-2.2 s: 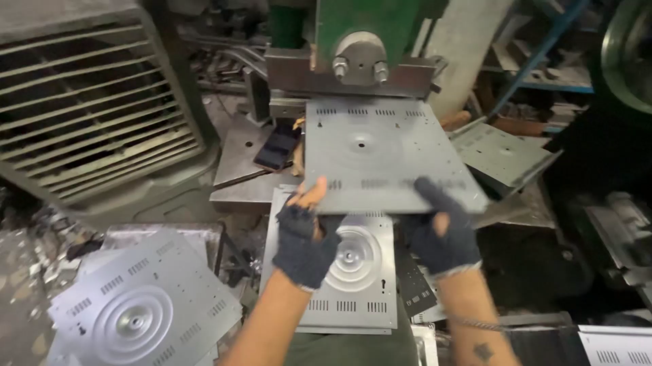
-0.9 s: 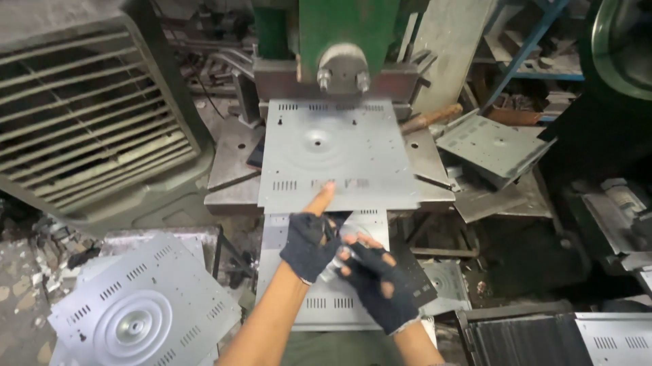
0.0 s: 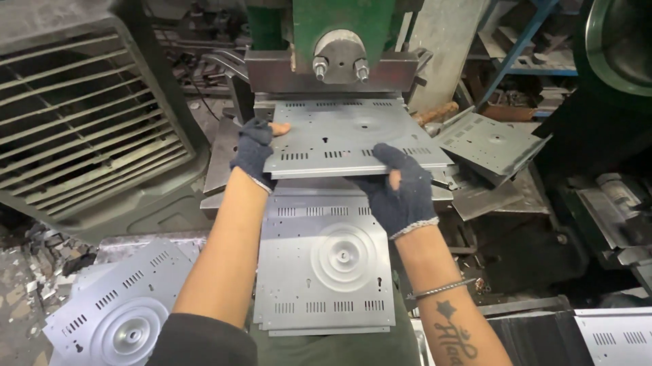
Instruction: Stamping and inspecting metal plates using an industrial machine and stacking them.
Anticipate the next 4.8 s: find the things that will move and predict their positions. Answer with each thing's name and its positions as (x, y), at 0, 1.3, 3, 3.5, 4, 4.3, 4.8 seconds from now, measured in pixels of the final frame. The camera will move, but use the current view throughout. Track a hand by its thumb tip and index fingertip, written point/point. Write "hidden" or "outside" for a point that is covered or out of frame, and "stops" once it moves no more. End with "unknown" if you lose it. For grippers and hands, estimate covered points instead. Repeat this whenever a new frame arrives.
slotted silver metal plate: (351, 134) (321, 271) (337, 282) stops
slotted silver metal plate: (132, 320) outside (163, 343) (214, 277) (281, 188) (386, 137) (337, 145)
left hand: (294, 130)/(292, 126) outside unknown
right hand: (353, 175)/(379, 156) (376, 316)/(369, 305) unknown

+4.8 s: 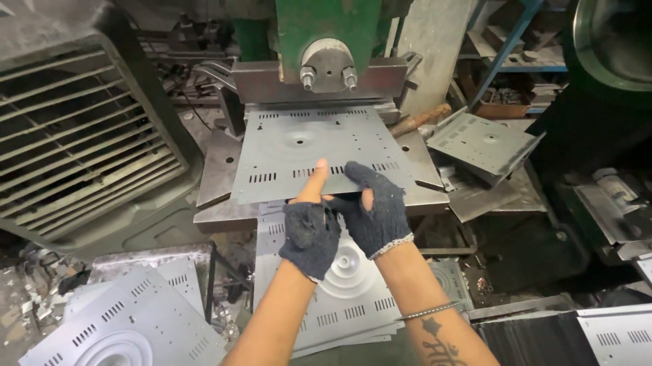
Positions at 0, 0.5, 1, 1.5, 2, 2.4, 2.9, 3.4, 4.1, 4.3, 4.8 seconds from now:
slotted silver metal plate: (321, 150) (318, 165) (316, 194) (356, 148) (323, 164) (325, 226) (317, 268) (323, 272) (314, 279) stops
slotted silver metal plate: (117, 333) (117, 333) (117, 333) (117, 333) (117, 333) (117, 333) (117, 333) (117, 333) (117, 333) outside (28, 336)
left hand: (316, 166)/(328, 196) (309, 211)/(317, 212) (242, 209)/(247, 195) (288, 149)/(293, 145) (267, 166)/(264, 165) (268, 263)/(258, 245) (262, 275)/(266, 288) (269, 274)/(271, 302) (167, 313)/(139, 311) outside (88, 360)/(102, 364)
right hand: (329, 197)/(352, 171) (336, 242)/(344, 218) (424, 240)/(412, 208) (390, 190)/(413, 167) (353, 210)/(368, 183) (370, 303)/(367, 286) (369, 270)/(367, 264) (382, 282)/(375, 274) (409, 263)/(404, 249) (455, 275)/(450, 268) (327, 310)/(318, 292)

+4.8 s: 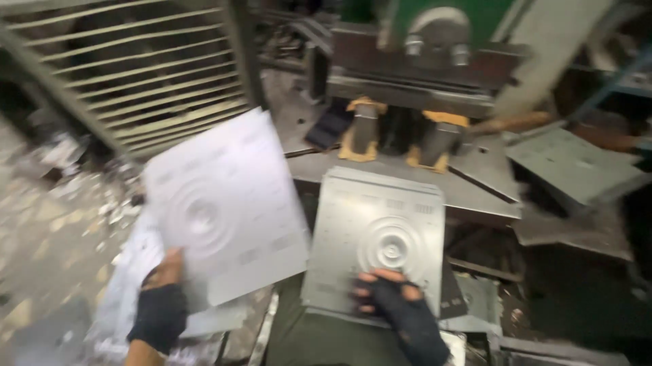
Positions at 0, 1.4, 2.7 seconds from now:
slotted silver metal plate: (226, 208) (504, 176) (436, 155)
left hand: (176, 258)/(183, 265) (347, 149)/(396, 139) (364, 157)/(362, 154)
right hand: (389, 290)/(382, 270) (586, 263)/(551, 244) (455, 226)/(459, 211)

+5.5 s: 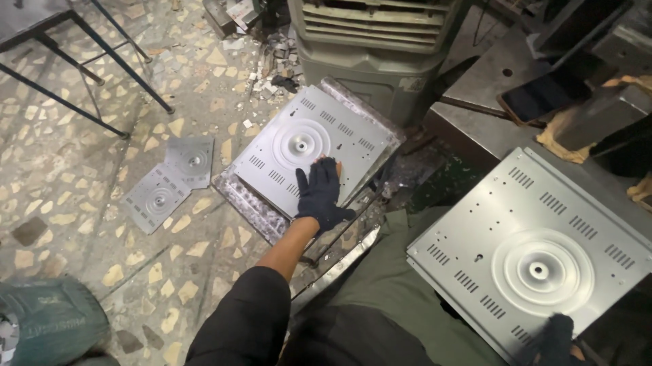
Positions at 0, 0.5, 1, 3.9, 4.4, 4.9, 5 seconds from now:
slotted silver metal plate: (311, 153) (317, 147) (322, 144) (301, 105) (274, 147) (335, 90) (429, 97)
left hand: (352, 216)/(331, 157) (358, 218)/(340, 156) (397, 166)/(395, 117) (239, 143)/(242, 165) (232, 196)/(233, 193) (251, 142)/(260, 114) (305, 128)/(311, 106)

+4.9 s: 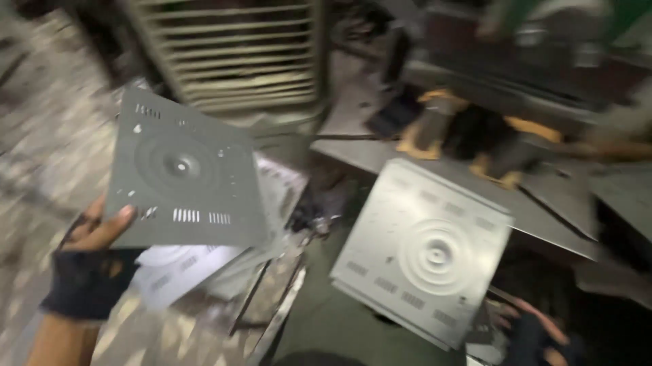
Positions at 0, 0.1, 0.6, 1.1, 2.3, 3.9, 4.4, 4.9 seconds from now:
slotted silver metal plate: (188, 173) (258, 158) (587, 152) (495, 133) (489, 166) (490, 166) (429, 266) (429, 266)
slotted silver metal plate: (188, 266) (188, 266) (188, 266) (188, 266) (188, 266) (188, 266) (188, 266) (211, 200)
left hand: (133, 239)/(134, 210) (180, 210)/(183, 188) (518, 144)/(509, 145) (484, 167)/(494, 150) (401, 127)/(386, 119) (433, 143)/(412, 133) unknown

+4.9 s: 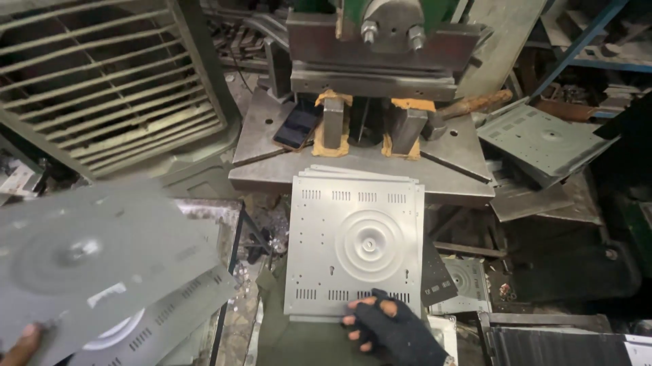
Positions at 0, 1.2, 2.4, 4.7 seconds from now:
slotted silver metal plate: (102, 259) (378, 119) (442, 116) (355, 259)
slotted silver metal plate: (148, 320) (148, 320) (148, 320) (432, 132)
left hand: (51, 324)/(50, 318) (374, 126)/(370, 156) (378, 131)/(374, 108) (336, 161)/(329, 152)
right hand: (360, 306)/(348, 308) (375, 166)/(407, 149) (438, 163)/(468, 141) (417, 200)/(443, 171)

